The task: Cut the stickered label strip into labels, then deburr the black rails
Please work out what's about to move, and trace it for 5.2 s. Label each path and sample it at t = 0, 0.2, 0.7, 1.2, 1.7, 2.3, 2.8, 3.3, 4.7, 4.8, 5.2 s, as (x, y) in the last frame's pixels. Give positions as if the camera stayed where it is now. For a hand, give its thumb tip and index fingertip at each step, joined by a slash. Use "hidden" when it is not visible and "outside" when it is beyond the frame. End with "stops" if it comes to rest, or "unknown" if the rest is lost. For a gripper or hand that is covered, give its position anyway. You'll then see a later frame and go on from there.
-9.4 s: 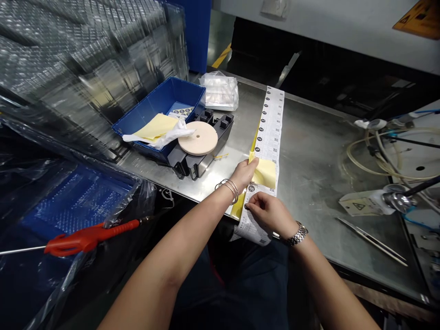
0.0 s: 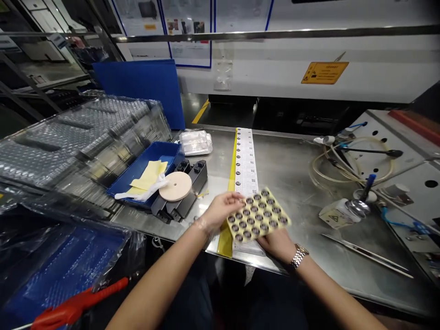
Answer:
yellow sheet of round black stickers: (258, 216) (250, 194) (253, 192) (258, 190) (258, 194) (246, 193) (249, 197) (250, 198) (252, 191) stops
round black sticker: hidden hidden hidden hidden hidden hidden (242, 187) (244, 186) (238, 216) stops
left hand: (246, 209)/(246, 203) (245, 190)/(243, 184) (245, 187)/(244, 187) (245, 178)/(246, 185) (247, 182)/(247, 188) (243, 182)/(244, 186) stops
right hand: (251, 229)/(246, 221) (251, 233)/(247, 217) (257, 187)/(264, 193) (250, 177)/(251, 179) (244, 184)/(249, 184) (246, 185)/(244, 185) (246, 185)/(244, 188) (245, 186)/(247, 188) (241, 213)/(242, 216) (241, 213)/(241, 216) (237, 211)/(244, 212)

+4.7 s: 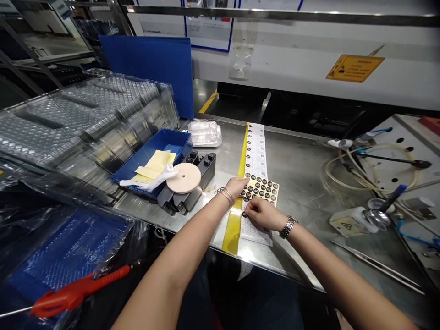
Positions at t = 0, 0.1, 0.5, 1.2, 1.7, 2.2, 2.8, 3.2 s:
round black sticker: hidden hidden hidden (252, 188) (253, 192) (245, 227) (243, 231) (243, 231)
right hand: (248, 211)/(248, 214) (248, 211)/(248, 214) (244, 209)/(251, 211) (254, 187)/(250, 189) (255, 192)/(255, 196) (245, 225)/(249, 229) (246, 229)/(247, 232) (257, 199)/(258, 201)

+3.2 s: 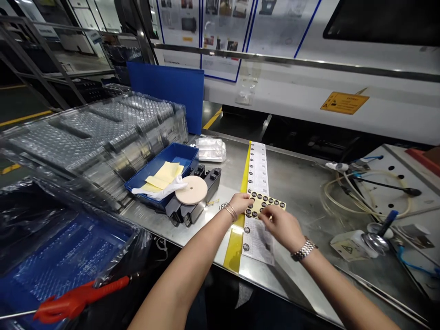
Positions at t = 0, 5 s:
clear plastic bag with white contents: (210, 149) (167, 162)
left hand: (256, 198)/(256, 202) (265, 212)/(264, 207)
right hand: (261, 216)/(262, 217) (171, 175)/(172, 174)

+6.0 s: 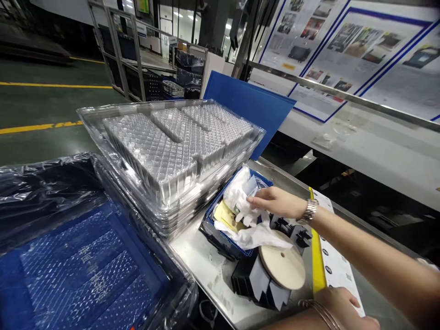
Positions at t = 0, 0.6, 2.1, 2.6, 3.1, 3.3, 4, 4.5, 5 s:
clear plastic bag with white contents: (241, 192) (247, 183) stops
left hand: outside/(363, 309) (368, 319)/(359, 305) outside unknown
right hand: (251, 202)/(255, 211) (248, 214)/(252, 216) outside outside unknown

